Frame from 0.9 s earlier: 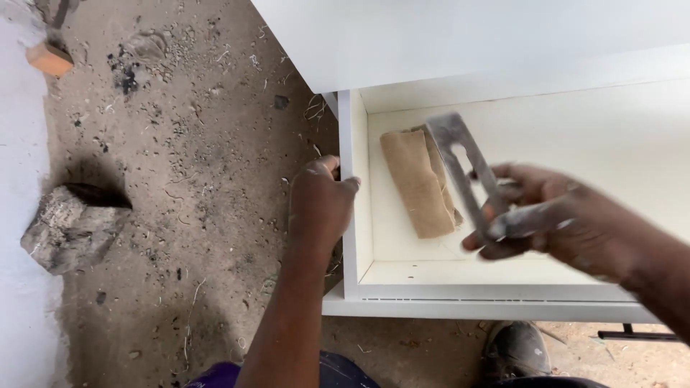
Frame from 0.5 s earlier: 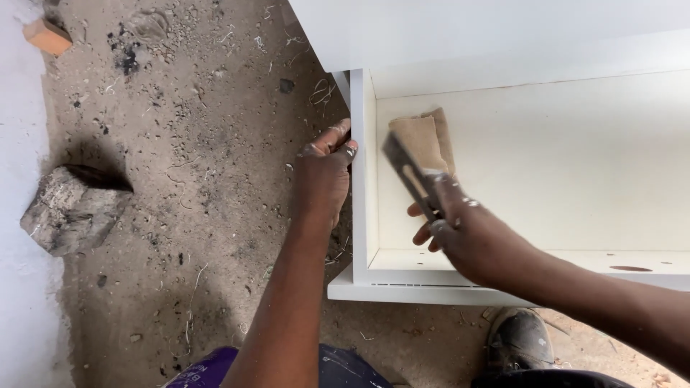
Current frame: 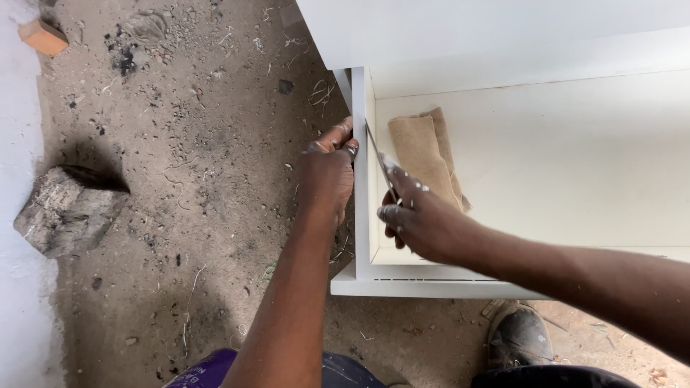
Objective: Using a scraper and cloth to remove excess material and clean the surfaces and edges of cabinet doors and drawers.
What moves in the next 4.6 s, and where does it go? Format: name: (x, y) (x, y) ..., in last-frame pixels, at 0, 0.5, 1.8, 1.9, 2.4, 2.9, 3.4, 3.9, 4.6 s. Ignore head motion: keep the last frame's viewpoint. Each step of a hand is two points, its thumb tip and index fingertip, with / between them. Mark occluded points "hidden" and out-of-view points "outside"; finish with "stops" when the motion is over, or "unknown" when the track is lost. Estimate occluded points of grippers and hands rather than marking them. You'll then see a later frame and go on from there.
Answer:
flat slotted metal scraper blade: (383, 170) (380, 135) (417, 188) (437, 176) (451, 117) (438, 138) (416, 129) (393, 113) (389, 138)
left hand: (351, 147)/(347, 125) (350, 146)/(347, 123) (352, 138)/(346, 124) (371, 145)/(350, 127) (367, 189)/(352, 172) (400, 139)/(382, 118) (353, 125)/(357, 116) (354, 144)/(354, 132) (353, 144)/(355, 133)
right hand: (385, 211)/(388, 174) (379, 164)/(380, 124) (436, 211)/(414, 191) (460, 202)/(439, 190) (470, 123)/(458, 130) (467, 138)/(446, 140) (422, 119)/(408, 124) (386, 106)/(384, 112) (376, 158)/(373, 153)

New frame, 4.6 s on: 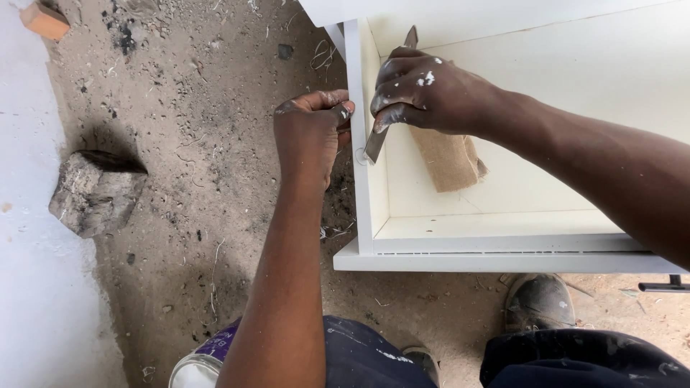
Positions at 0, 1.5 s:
flat slotted metal scraper blade: (390, 97) (395, 156)
left hand: (351, 106)/(353, 94) (361, 119)/(354, 112)
right hand: (377, 121)/(374, 115) (389, 189)/(392, 177)

